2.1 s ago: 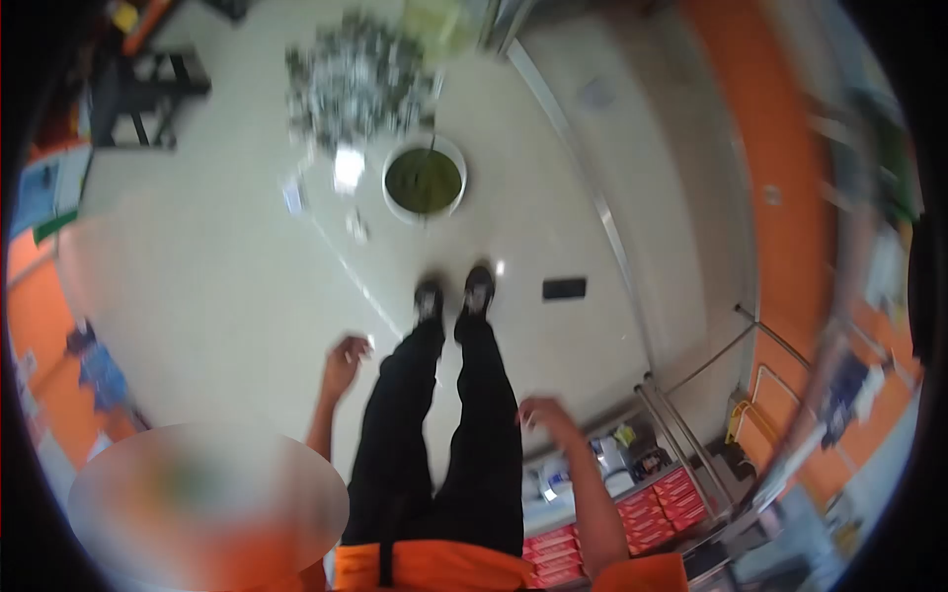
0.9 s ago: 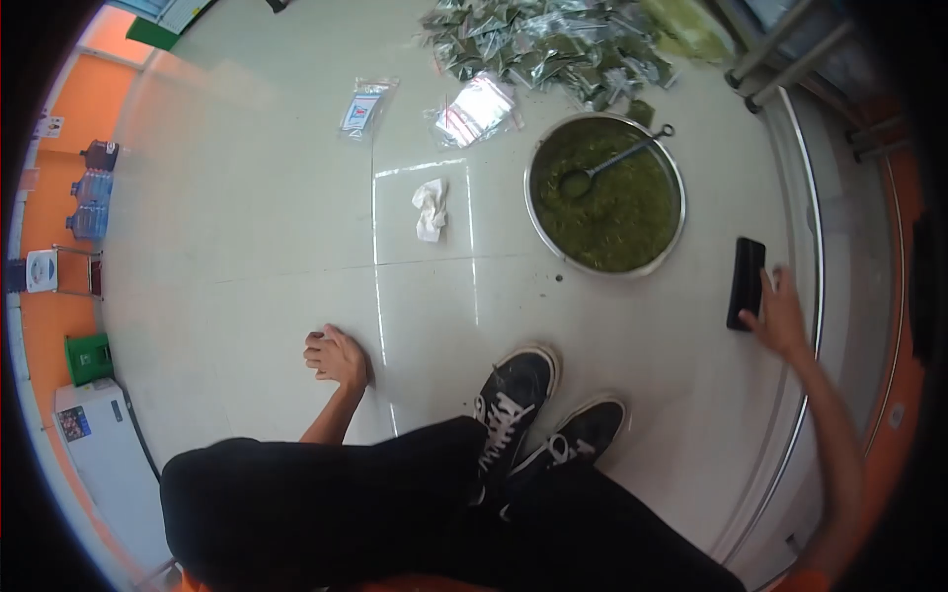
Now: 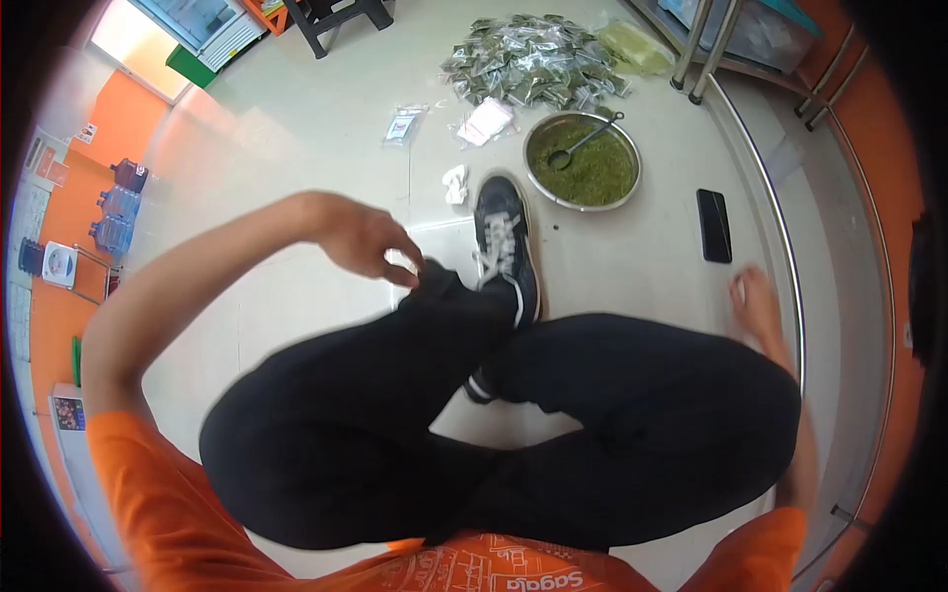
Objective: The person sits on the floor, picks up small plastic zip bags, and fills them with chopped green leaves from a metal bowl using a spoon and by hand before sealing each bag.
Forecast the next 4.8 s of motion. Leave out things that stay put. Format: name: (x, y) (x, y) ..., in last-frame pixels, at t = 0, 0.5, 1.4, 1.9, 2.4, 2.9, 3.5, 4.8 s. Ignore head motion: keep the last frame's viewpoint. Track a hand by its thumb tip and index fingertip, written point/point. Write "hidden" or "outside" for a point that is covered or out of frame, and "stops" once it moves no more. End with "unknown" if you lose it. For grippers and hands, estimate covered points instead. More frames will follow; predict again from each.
small clear zip bag: hidden (490, 110) (528, 117) (545, 165) (541, 151) (544, 163) (536, 178) (551, 162)
left hand: (419, 271)/(422, 256) (483, 107)/(477, 92) (510, 111)/(517, 117) (539, 166)/(543, 168) (536, 168)/(523, 161) (524, 172)/(527, 173) (532, 187)/(528, 186) (560, 188)/(546, 174)
right hand: (735, 285)/(743, 281) (723, 369)/(739, 363) (670, 137)/(669, 127) (558, 168)/(552, 154) (556, 158)/(554, 149) (545, 175)/(546, 156) (551, 177)/(547, 178) (565, 165)/(564, 150)

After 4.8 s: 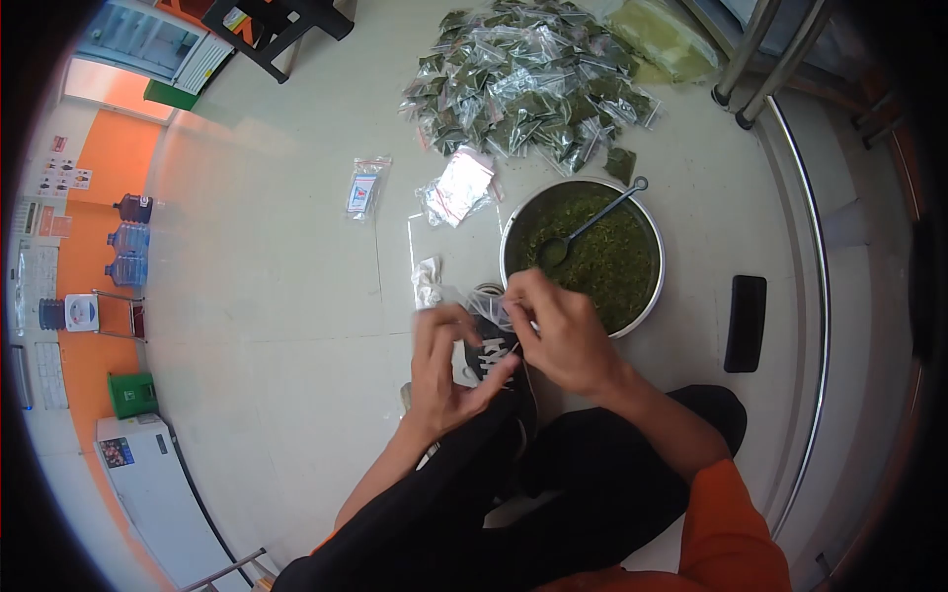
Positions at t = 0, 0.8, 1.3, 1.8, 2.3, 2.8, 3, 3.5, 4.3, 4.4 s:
dark long-handled spoon: (591, 222) (591, 222) (591, 222) (591, 222) (596, 229) (600, 257) (613, 253) (621, 261) (654, 245) (653, 249)
small clear zip bag: (487, 309) (494, 340) (490, 338) (501, 336) (487, 285) (495, 270) (505, 270) (486, 277) stops
left hand: (503, 347)/(480, 328) (498, 346)/(489, 313) (493, 350)/(482, 320) (501, 329)/(495, 297) (525, 298)/(497, 277) (523, 285)/(498, 275) (526, 275)/(502, 268) (514, 279)/(500, 283) (504, 276)/(493, 276) (505, 278)/(494, 278)
right hand: (511, 313)/(507, 292) (511, 344)/(494, 340) (487, 360)/(483, 349) (495, 349)/(497, 332) (637, 215)/(625, 194) (623, 273)/(618, 262) (633, 276)/(629, 266) (643, 288)/(631, 270) (669, 255)/(667, 259) (665, 255)/(663, 260)

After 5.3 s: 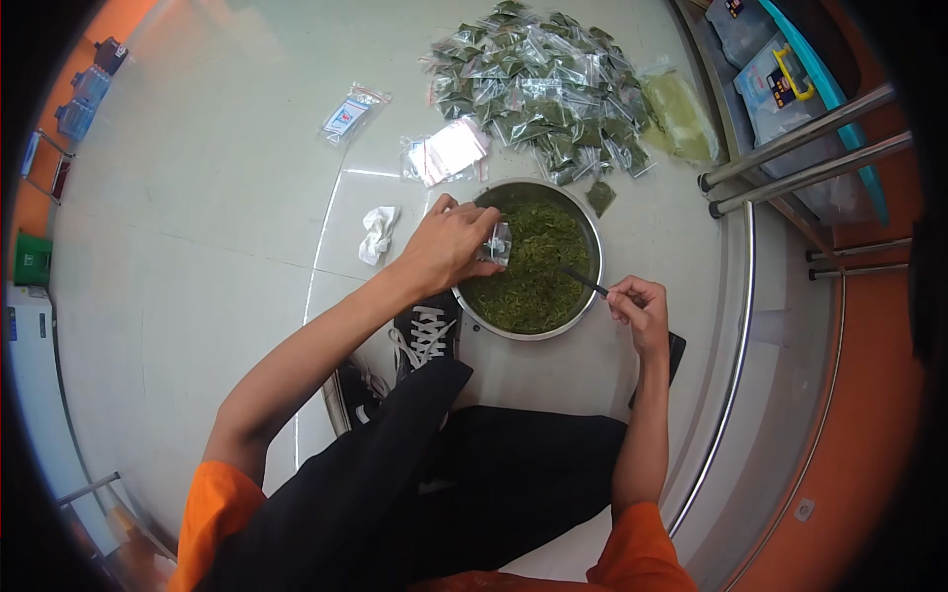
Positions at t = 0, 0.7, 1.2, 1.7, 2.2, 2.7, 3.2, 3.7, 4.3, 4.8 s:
dark long-handled spoon: (587, 283) (559, 291) (562, 275) (562, 255) stops
small clear zip bag: (495, 244) (523, 270) (495, 247) (500, 236) (530, 279) (522, 280) (524, 283) (527, 286) stops
left hand: (495, 268)/(490, 223) (520, 293)/(523, 251) (514, 276)/(500, 236) (520, 265)/(498, 224) (530, 279)/(525, 271) (522, 279)/(515, 275) (524, 286)/(519, 280) stops
right hand: (608, 293)/(608, 299) (574, 311)/(568, 297) (597, 305)/(589, 287) (568, 265)/(574, 248) (552, 280)/(550, 272) (540, 285)/(540, 281) stops

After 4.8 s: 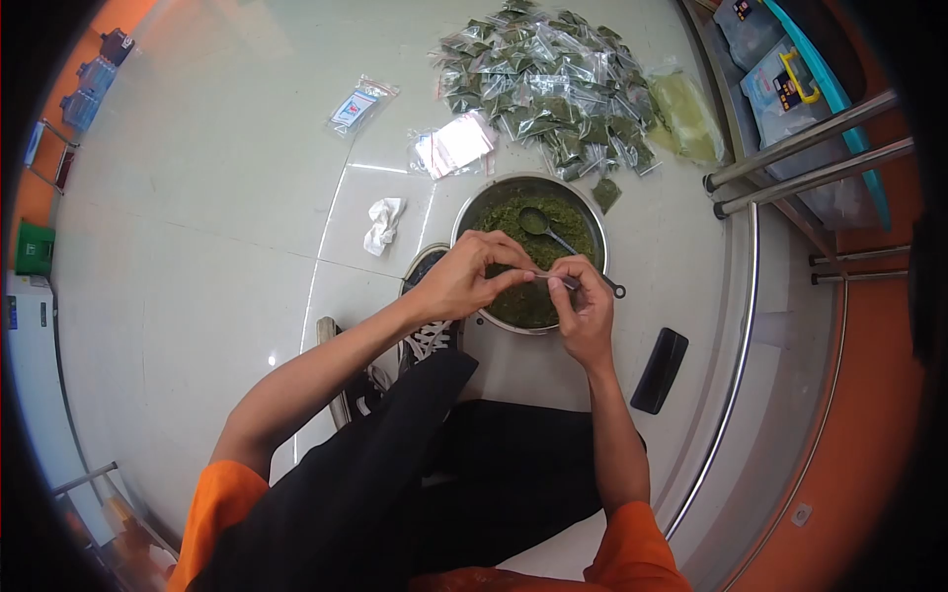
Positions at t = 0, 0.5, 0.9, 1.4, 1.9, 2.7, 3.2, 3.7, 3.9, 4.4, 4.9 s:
small clear zip bag: (541, 281) (535, 280) (531, 282) (540, 282) (546, 286) (527, 204) (515, 160) stops
small clear zip bag: hidden hidden hidden hidden hidden (445, 146) (452, 175) (486, 256) (478, 270) (488, 264) (475, 256)
left hand: (532, 280)/(534, 272) (530, 280)/(525, 271) (538, 281)/(536, 244) (533, 277)/(531, 232) (521, 282)/(525, 237) (467, 277)/(460, 253) (419, 210)/(426, 202) (477, 282)/(479, 285) (485, 289)/(485, 292) (482, 279)/(481, 283) (464, 279)/(453, 298)
right hand: (549, 281)/(551, 277) (542, 283)/(543, 278) (542, 286)/(540, 280) (553, 281)/(550, 275) (557, 282)/(552, 277) (443, 146)/(459, 137) (447, 172)/(448, 161) (490, 298)/(504, 268) (490, 308)/(496, 286) (499, 290)/(507, 290) (497, 286)/(507, 259)

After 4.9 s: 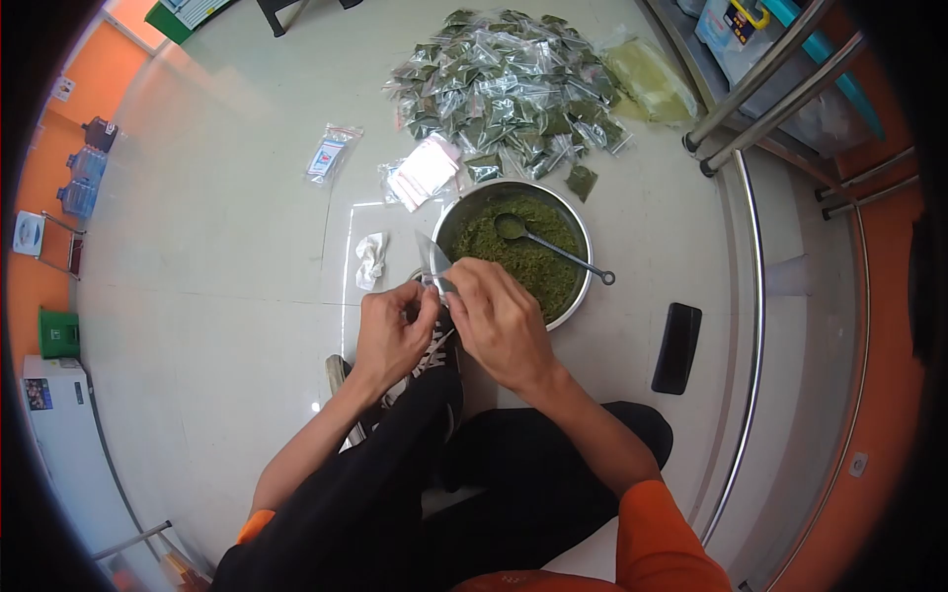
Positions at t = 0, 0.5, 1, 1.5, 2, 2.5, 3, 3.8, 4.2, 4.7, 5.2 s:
small clear zip bag: (436, 268) (447, 306) (447, 309) (443, 313) (441, 323) (435, 318) (444, 306) (473, 306) (441, 288) (440, 281) (461, 304)
left hand: (434, 291)/(430, 312) (457, 321)/(446, 261) (453, 322)/(444, 278) (457, 322)/(447, 292) (449, 318)/(454, 312) (445, 302)/(450, 310) (450, 306)/(452, 280) (461, 324)/(473, 262) (448, 311)/(439, 259) (457, 307)/(429, 258) (450, 306)/(449, 278)
right hand: (459, 292)/(458, 264) (463, 299)/(450, 289) (461, 306)/(447, 292) (472, 294)/(464, 266) (472, 303)/(477, 292) (470, 302)/(477, 288) (480, 291)/(482, 285) (459, 310)/(453, 300) (455, 316)/(451, 307) (453, 297)/(458, 294) (455, 313)/(445, 299)

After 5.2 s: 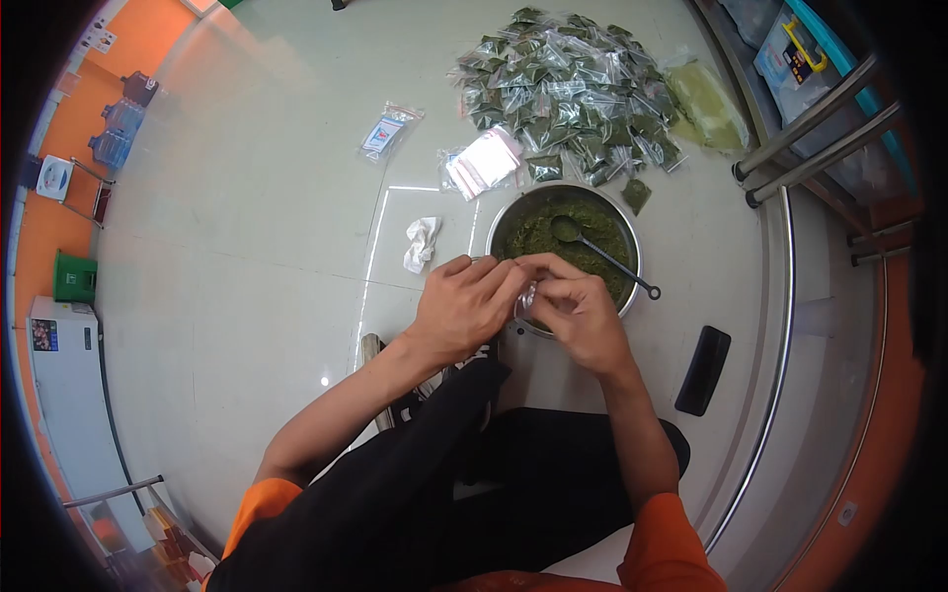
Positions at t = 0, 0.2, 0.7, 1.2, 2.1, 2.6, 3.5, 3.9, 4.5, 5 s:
dark long-handled spoon: (603, 253) (603, 253) (603, 253) (603, 253) (614, 237) (602, 269) (633, 267) stops
small clear zip bag: (526, 300) (520, 300) (518, 312) (491, 286) (489, 263) (485, 264) (487, 254) (504, 252) stops
left hand: (513, 301)/(517, 273) (514, 297)/(521, 266) (508, 303)/(525, 275) (513, 299)/(498, 264) (526, 275)/(501, 271) (519, 278)/(494, 273) (514, 269)/(486, 246) (524, 268)/(500, 239) (530, 269)/(508, 232) (526, 266)/(501, 230)
right hand: (520, 308)/(511, 293) (514, 312)/(509, 289) (508, 313)/(506, 307) (582, 281)/(582, 263) (641, 269)/(631, 243) (622, 276)/(609, 269) (648, 274)/(650, 276) stops

